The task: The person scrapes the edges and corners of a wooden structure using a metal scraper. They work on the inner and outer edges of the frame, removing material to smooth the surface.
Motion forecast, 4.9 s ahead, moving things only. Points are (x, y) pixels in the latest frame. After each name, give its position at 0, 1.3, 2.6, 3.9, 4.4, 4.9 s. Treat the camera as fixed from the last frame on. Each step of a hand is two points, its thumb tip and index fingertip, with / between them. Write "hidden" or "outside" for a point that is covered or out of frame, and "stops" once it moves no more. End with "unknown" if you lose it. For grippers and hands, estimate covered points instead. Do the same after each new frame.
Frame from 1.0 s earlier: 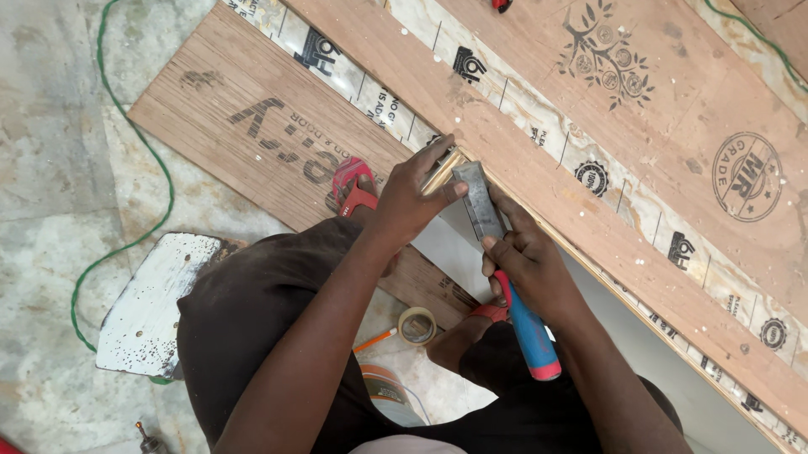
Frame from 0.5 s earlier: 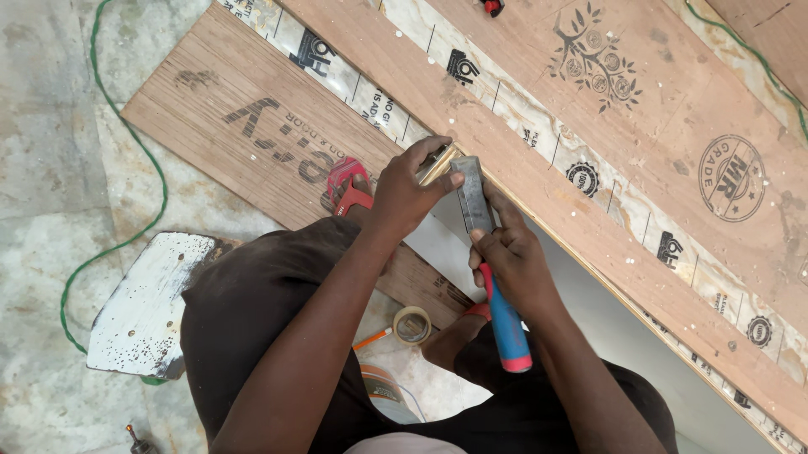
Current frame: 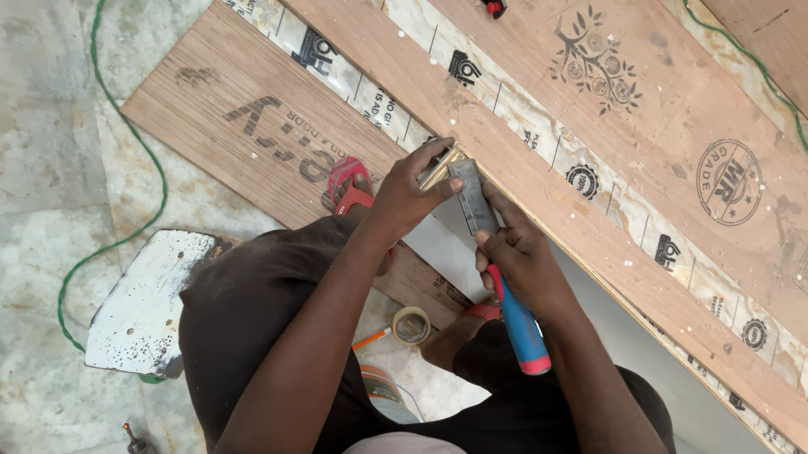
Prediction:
metal scraper with blue and red handle: (497, 267) (472, 257) (466, 261) (511, 247) (513, 249) (516, 243)
right hand: (478, 238)/(486, 190) (461, 226)/(482, 183) (458, 224)/(484, 181) (498, 225)/(502, 178) (491, 222)/(490, 178) (490, 220)/(488, 175)

